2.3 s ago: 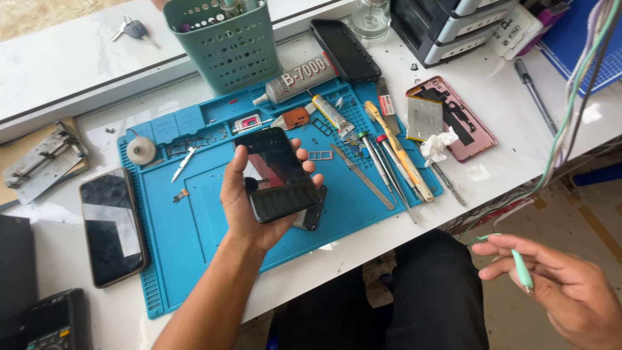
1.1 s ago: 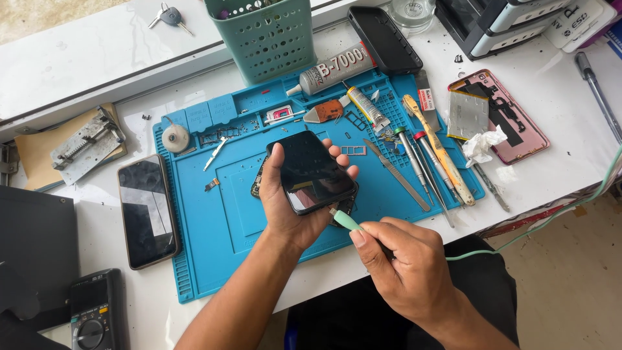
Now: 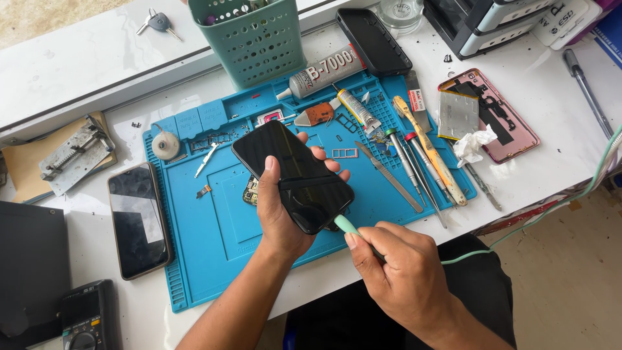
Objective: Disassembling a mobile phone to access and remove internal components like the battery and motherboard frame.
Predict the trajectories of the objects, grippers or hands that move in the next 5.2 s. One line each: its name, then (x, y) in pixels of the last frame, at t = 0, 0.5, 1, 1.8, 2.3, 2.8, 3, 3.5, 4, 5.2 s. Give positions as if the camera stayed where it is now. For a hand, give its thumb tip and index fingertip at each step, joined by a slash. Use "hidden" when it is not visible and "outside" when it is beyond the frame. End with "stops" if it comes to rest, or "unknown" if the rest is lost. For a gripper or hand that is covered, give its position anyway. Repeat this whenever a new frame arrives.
black smartphone: (293, 177) (285, 165) (279, 170) (275, 174) (277, 179) (277, 177) (276, 176) (281, 178) (279, 178) (285, 178)
mint green charging cable: (468, 256) (471, 254) (468, 252) (456, 265) (452, 268) (456, 266) stops
left hand: (270, 160)/(304, 137) (212, 163)/(296, 119) (229, 154)/(290, 126) (220, 175)/(299, 128) (227, 192)/(308, 136) (221, 180)/(303, 134) (222, 182)/(301, 132) (229, 188)/(305, 133) (225, 182)/(305, 135) (225, 178)/(304, 136)
right hand: (351, 235)/(367, 259) (350, 234)/(363, 252) (342, 240)/(341, 223) (341, 245)/(342, 231) (336, 248)/(339, 235) (341, 246)/(342, 231) (337, 248)/(339, 238) (340, 249)/(343, 253) (338, 248)/(341, 243) (339, 247)/(339, 226)

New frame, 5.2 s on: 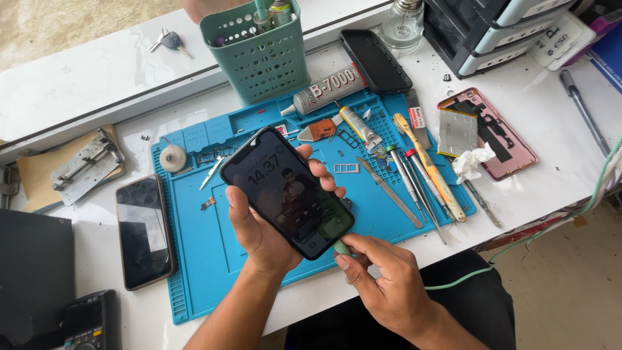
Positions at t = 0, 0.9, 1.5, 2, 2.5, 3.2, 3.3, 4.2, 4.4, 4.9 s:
black smartphone: (288, 192) (272, 188) (290, 194) (292, 194) (292, 194) (291, 194) stops
left hand: (231, 192)/(306, 152) (212, 176)/(275, 146) (231, 174)/(298, 151) (247, 181)/(310, 154) (242, 181)/(309, 153) (236, 184)/(309, 154) (234, 181)/(306, 154) (239, 189)/(306, 155) (240, 193)/(306, 155) (231, 183)/(301, 155)
right hand: (339, 260)/(339, 240) (353, 261)/(350, 223) (342, 260)/(338, 236) (342, 261)/(338, 247) (344, 260)/(339, 255) (343, 260)/(340, 258) (343, 259)/(339, 254) (344, 259)/(340, 247) stops

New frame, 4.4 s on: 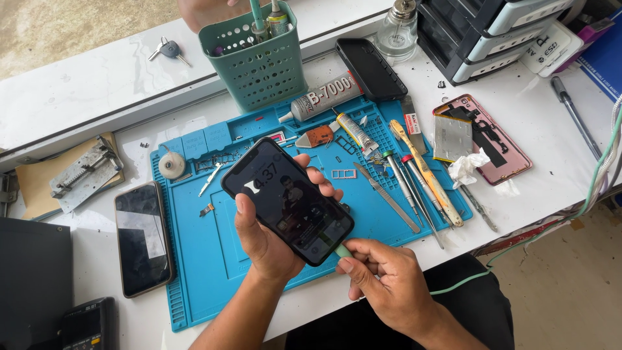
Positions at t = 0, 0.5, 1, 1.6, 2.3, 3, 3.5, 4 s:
black smartphone: (288, 201) (286, 201) (285, 202) (289, 203) (296, 202) stops
left hand: (240, 199)/(304, 161) (231, 190)/(300, 161) (234, 194)/(300, 160) (244, 197)/(303, 160) (249, 189)/(311, 160) stops
right hand: (343, 265)/(339, 252) (340, 265)/(338, 249) (341, 266)/(339, 249) (344, 263)/(341, 249) (349, 262)/(342, 245) (338, 264)/(346, 240) stops

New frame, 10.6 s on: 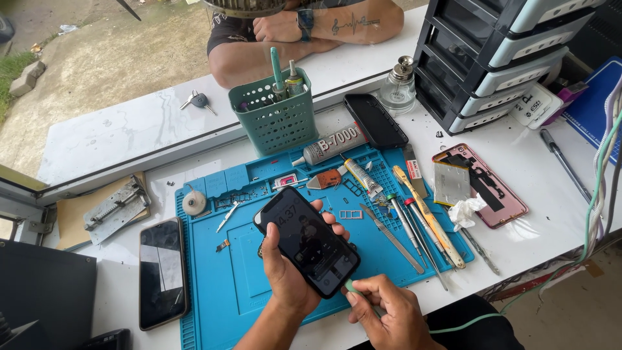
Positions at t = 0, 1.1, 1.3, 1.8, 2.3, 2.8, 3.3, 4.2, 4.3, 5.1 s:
black smartphone: (307, 242) (314, 245) (315, 245) (315, 246) (315, 246) (314, 246) (313, 245) (273, 229) stops
mint green charging cable: (466, 325) (469, 322) (469, 323) (470, 324) (470, 324) (468, 324) (468, 324) (449, 308) (450, 308) (456, 309)
left hand: (270, 223)/(319, 205) (276, 225)/(327, 209) (279, 224)/(328, 209) (279, 225)/(327, 209) (278, 225)/(327, 209) (276, 226)/(326, 209) (275, 226)/(325, 207) (222, 218)/(273, 202) (221, 219)/(271, 201) (227, 219)/(271, 202)
right hand: (351, 298)/(352, 288) (351, 293)/(355, 290) (352, 293)/(355, 292) (354, 292)/(354, 292) (353, 292)/(354, 291) (354, 291)/(356, 293) (355, 293)/(356, 290) (326, 267)/(307, 235) (324, 266)/(304, 234) (330, 268)/(308, 240)

